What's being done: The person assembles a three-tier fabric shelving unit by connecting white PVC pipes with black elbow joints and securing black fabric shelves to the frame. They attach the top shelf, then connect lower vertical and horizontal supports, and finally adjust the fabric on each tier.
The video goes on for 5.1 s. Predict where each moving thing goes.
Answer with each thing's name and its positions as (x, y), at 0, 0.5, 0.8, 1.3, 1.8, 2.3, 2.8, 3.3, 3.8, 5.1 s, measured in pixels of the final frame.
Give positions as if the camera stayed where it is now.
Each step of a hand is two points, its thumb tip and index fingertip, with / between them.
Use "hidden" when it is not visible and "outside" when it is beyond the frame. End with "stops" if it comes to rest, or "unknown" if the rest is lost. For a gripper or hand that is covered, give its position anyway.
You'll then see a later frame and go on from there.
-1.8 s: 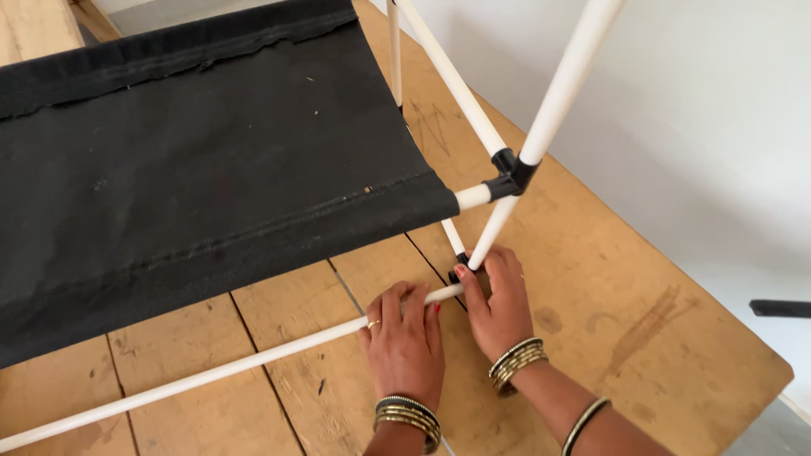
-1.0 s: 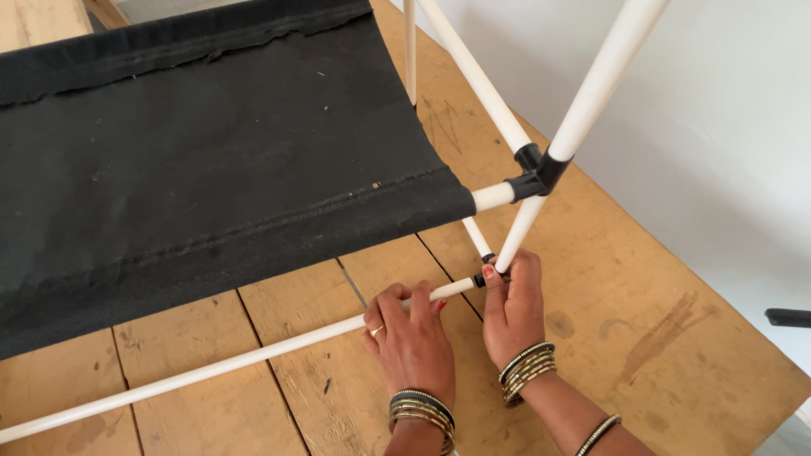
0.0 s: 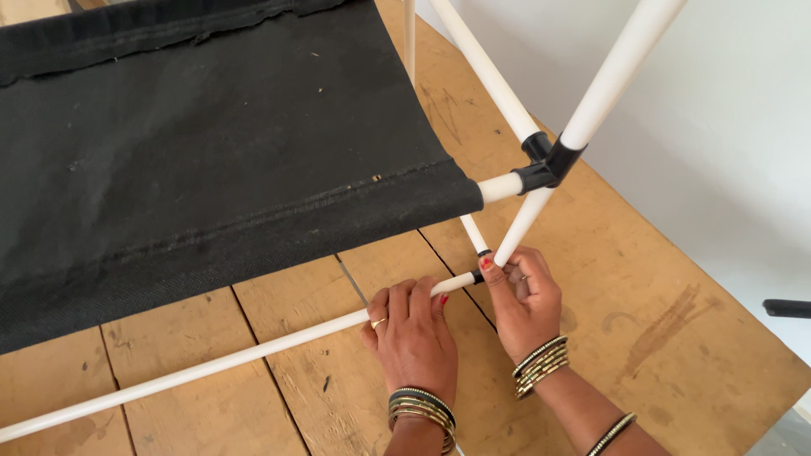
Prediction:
white pipe rack with black fabric shelves: (266, 165) (266, 165) (267, 168) (268, 173) (274, 171) (274, 152) (271, 148) stops
long white PVC pipe: (234, 358) (236, 363) (236, 365) (238, 362) (242, 357) (261, 342) (253, 332) (305, 320) stops
left hand: (440, 297)/(434, 282) (439, 298)/(435, 283) (439, 302)/(435, 284) (442, 303)/(439, 284) (446, 304)/(446, 283) (447, 295)/(440, 277) (445, 293)/(446, 279) (453, 252)/(449, 257) (490, 220)/(468, 228) (483, 231)/(467, 257)

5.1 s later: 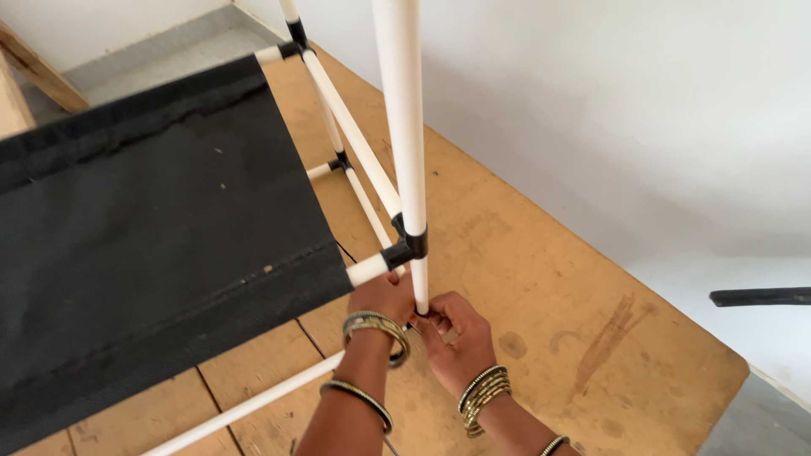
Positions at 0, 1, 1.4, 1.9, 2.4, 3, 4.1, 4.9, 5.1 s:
white pipe rack with black fabric shelves: (177, 247) (159, 246) (158, 260) (100, 285) (71, 301) (123, 287) (51, 344) stops
long white PVC pipe: (247, 407) outside outside outside outside outside outside outside outside
left hand: (415, 271)/(406, 299) (362, 342)/(361, 336) (309, 391)/(308, 384) (231, 425)/(231, 418) outside/(130, 453) outside outside outside outside
right hand: (417, 318)/(421, 316) (418, 317)/(434, 314) (414, 318)/(430, 328) (325, 373)/(334, 362) (230, 416)/(232, 396) outside outside outside outside

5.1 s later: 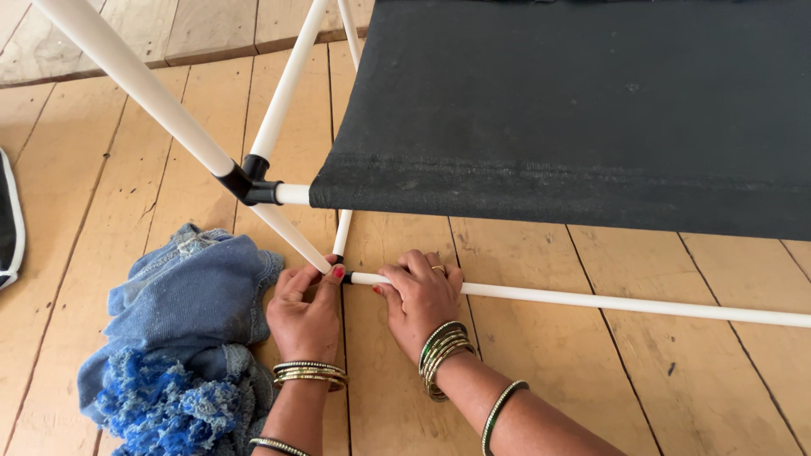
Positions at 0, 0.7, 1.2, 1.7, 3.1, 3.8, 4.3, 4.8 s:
white pipe rack with black fabric shelves: (570, 127) (594, 115) (609, 117) (602, 119) (648, 106) (672, 70) (661, 71) (666, 60)
long white PVC pipe: (580, 300) (608, 308) (625, 317) (624, 328) (713, 361) stops
left hand: (340, 269)/(331, 258) (341, 265)/(331, 253) (327, 255)/(328, 252) (324, 260)/(324, 253) (307, 284)/(307, 264) (227, 174)/(222, 157) (232, 178)/(224, 152) (227, 182)/(217, 149)
right hand: (384, 287)/(381, 277) (382, 286)/(385, 273) (379, 285)/(387, 272) (383, 298)/(390, 277) (418, 317)/(421, 289) (336, 255)/(341, 181) (327, 222)/(346, 203) (308, 213)/(337, 216)

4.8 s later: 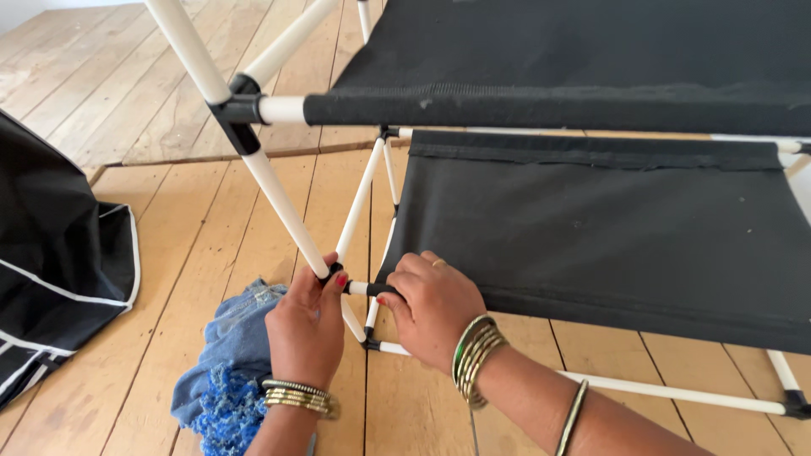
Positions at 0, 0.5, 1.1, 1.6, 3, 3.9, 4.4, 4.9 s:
white pipe rack with black fabric shelves: (583, 209) (589, 207) (572, 215) (570, 208) (580, 214) (587, 139) (689, 86) (689, 86)
left hand: (338, 279)/(331, 260) (344, 268)/(341, 279) (345, 277)/(344, 292) (347, 275)/(342, 298) (340, 267)/(336, 287) (344, 276)/(334, 296) (379, 299)/(315, 295) (483, 187)/(438, 63)
right hand: (381, 297)/(395, 299) (361, 255)/(366, 266) (352, 224)/(350, 236) (352, 229)/(349, 241) (389, 308)/(398, 299) (410, 311)/(406, 292) (473, 288)/(454, 264) (697, 169)/(704, 47)

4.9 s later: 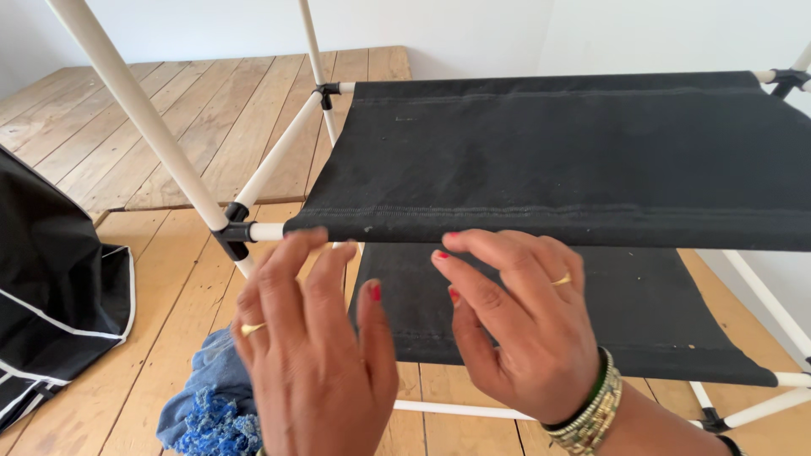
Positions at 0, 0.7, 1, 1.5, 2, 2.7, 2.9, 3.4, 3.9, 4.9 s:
white pipe rack with black fabric shelves: (532, 215) (543, 188) (564, 170) (569, 127) (563, 132) (549, 159) (543, 164) (536, 181) (521, 178) (533, 35)
left hand: (366, 298)/(343, 247) (397, 239)/(397, 198) (409, 245)/(411, 205) (413, 250)/(413, 217) (406, 264)/(402, 236) (400, 293)/(398, 265) (398, 296)/(393, 267) (395, 307)/(390, 284) (391, 304)/(387, 283) (195, 94)/(186, 48)
right hand: (463, 293)/(442, 253) (463, 231)/(464, 200) (482, 237)/(480, 209) (471, 243)/(472, 222) (461, 256)/(460, 239) (445, 283)/(444, 271) (439, 290)/(438, 275) (424, 313)/(433, 282) (418, 318)/(426, 279) (370, 72)/outside

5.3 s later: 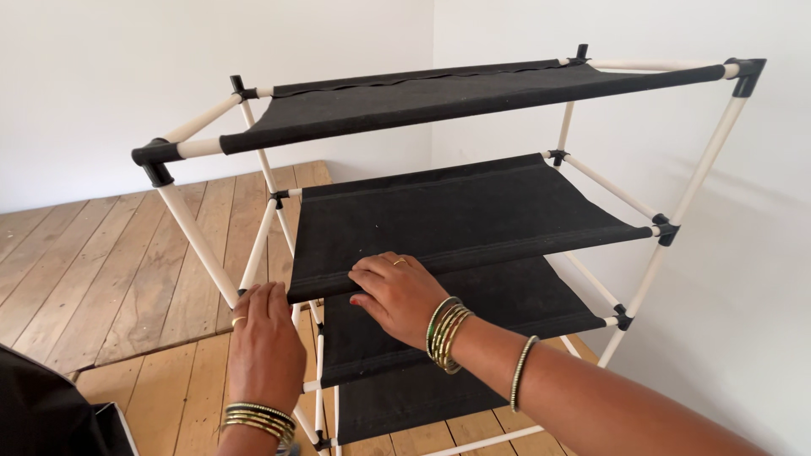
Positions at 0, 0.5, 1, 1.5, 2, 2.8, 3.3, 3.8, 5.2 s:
white pipe rack with black fabric shelves: (456, 272) (461, 276) (470, 282) (476, 278) (489, 287) (503, 265) (524, 264) (548, 267) (535, 243)
left hand: (282, 319)/(277, 286) (285, 326)/(291, 292) (292, 328)/(296, 295) (285, 330)/(294, 294) (308, 290)/(307, 263) (340, 160)/(318, 148) (340, 162)/(323, 162) (323, 162)/(328, 157) (204, 207)/(215, 186)
right hand: (355, 301)/(355, 277) (357, 299)/(364, 289) (363, 297)/(369, 293) (357, 303)/(364, 294) (374, 263)/(362, 236) (396, 153)/(400, 137) (396, 157)/(406, 149) (407, 158)/(414, 151) (264, 193)/(290, 191)

